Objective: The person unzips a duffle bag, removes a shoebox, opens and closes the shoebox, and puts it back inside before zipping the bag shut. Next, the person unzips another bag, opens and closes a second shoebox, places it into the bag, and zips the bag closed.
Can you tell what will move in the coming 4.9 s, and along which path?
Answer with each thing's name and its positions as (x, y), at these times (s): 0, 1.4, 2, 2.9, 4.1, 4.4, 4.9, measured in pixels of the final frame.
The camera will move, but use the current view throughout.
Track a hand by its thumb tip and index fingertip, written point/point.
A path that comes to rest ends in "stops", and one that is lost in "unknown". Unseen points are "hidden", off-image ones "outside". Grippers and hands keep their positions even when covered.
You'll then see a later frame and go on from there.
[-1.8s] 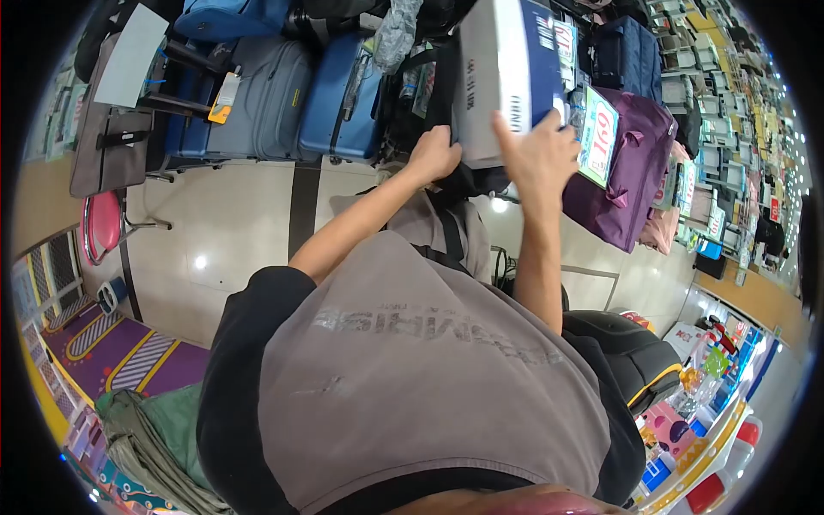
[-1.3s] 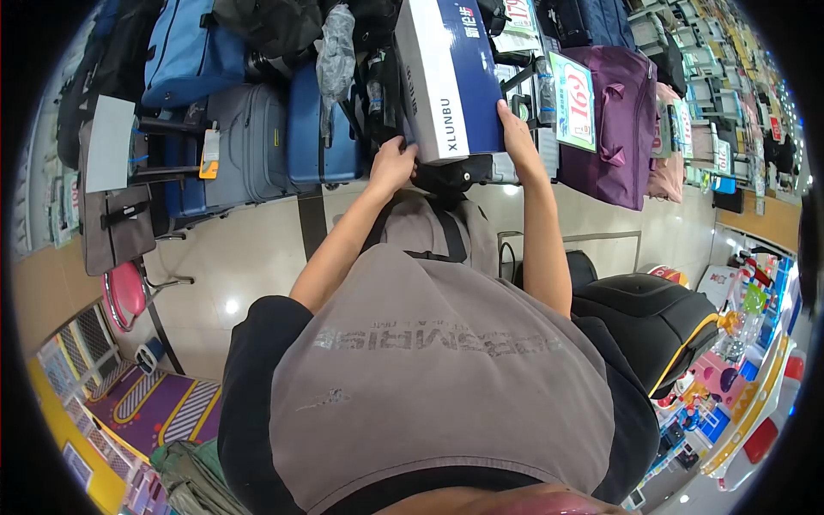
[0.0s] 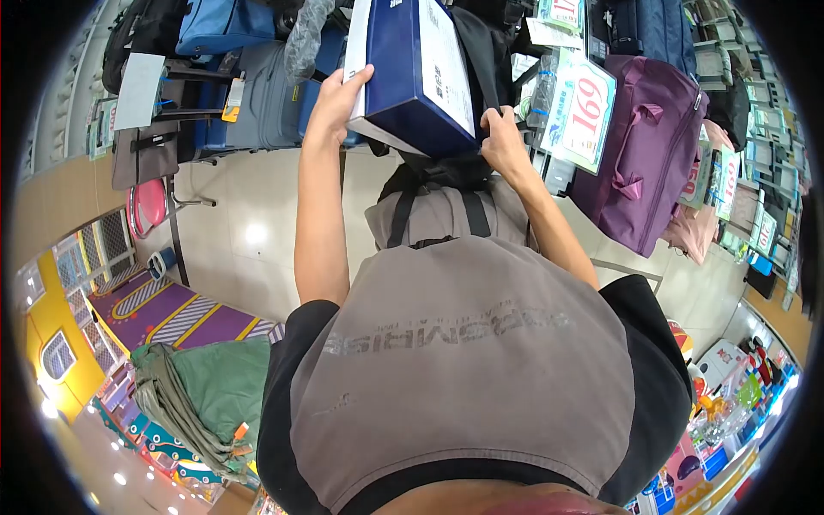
navy and white shoebox: (409, 75) (447, 90) stops
black duffle bag: (474, 109) (506, 99) (445, 87) (425, 93) (431, 103) stops
left hand: (370, 68)/(369, 72) (417, 60)/(413, 58) (363, 45)/(360, 32) (385, 62)/(385, 49) (428, 4)/(432, 1) (373, 52)/(381, 49) (378, 64)/(387, 63)
right hand: (495, 135)/(487, 122) (503, 32)/(511, 48) (546, 34)/(548, 51) outside/(499, 1) (462, 8)/(481, 0) (462, 7)/(466, 2) (471, 13)/(470, 4)

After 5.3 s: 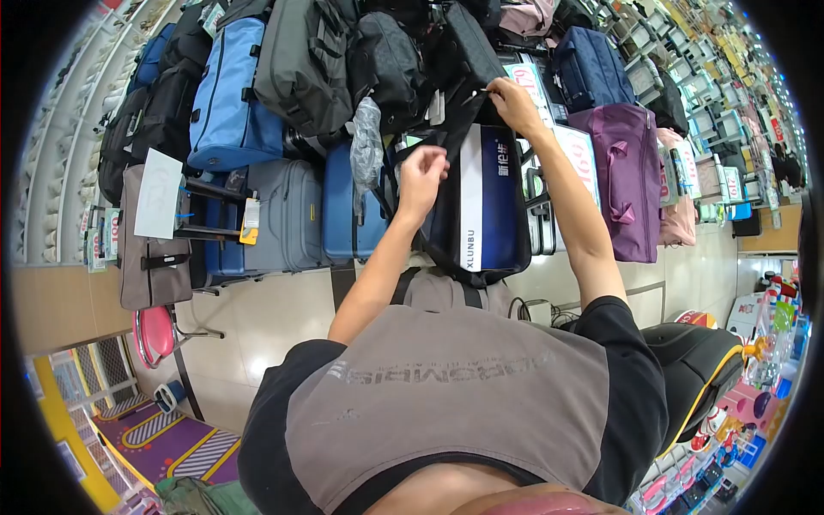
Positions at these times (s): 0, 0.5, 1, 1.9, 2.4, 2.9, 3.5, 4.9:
black duffle bag: (471, 193) (495, 177) (523, 187) (536, 105) (639, 56) (544, 71) (542, 93) (542, 93)
left hand: (442, 156)/(445, 153) (545, 106)/(563, 93) (586, 131)/(611, 123) outside unknown
right hand: (493, 94)/(490, 89) (572, 114)/(570, 98) (629, 154)/(633, 145) (590, 223)/(624, 174) (606, 89)/(666, 61) (542, 57)/(559, 46) (630, 186)/(636, 186) (645, 271)/(644, 275)

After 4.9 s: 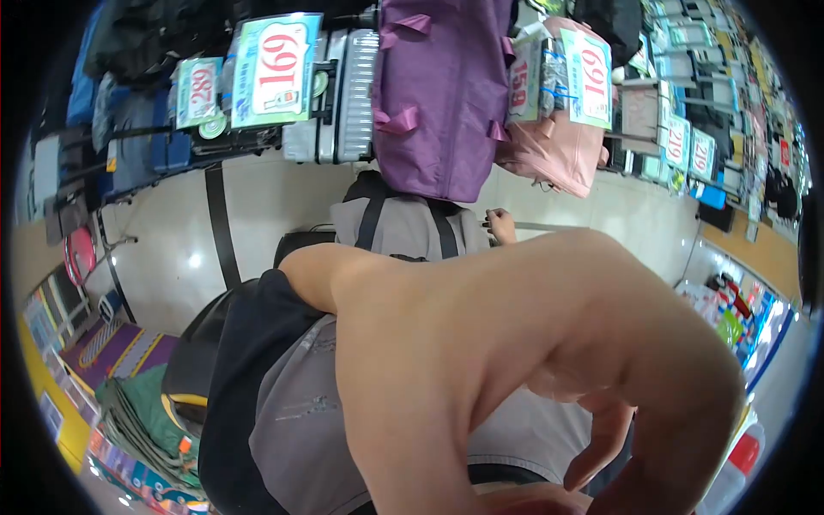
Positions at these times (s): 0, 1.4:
left hand: (607, 480)/(636, 473) (573, 145)/(572, 144)
right hand: (487, 210)/(487, 215) (588, 217)/(587, 218)

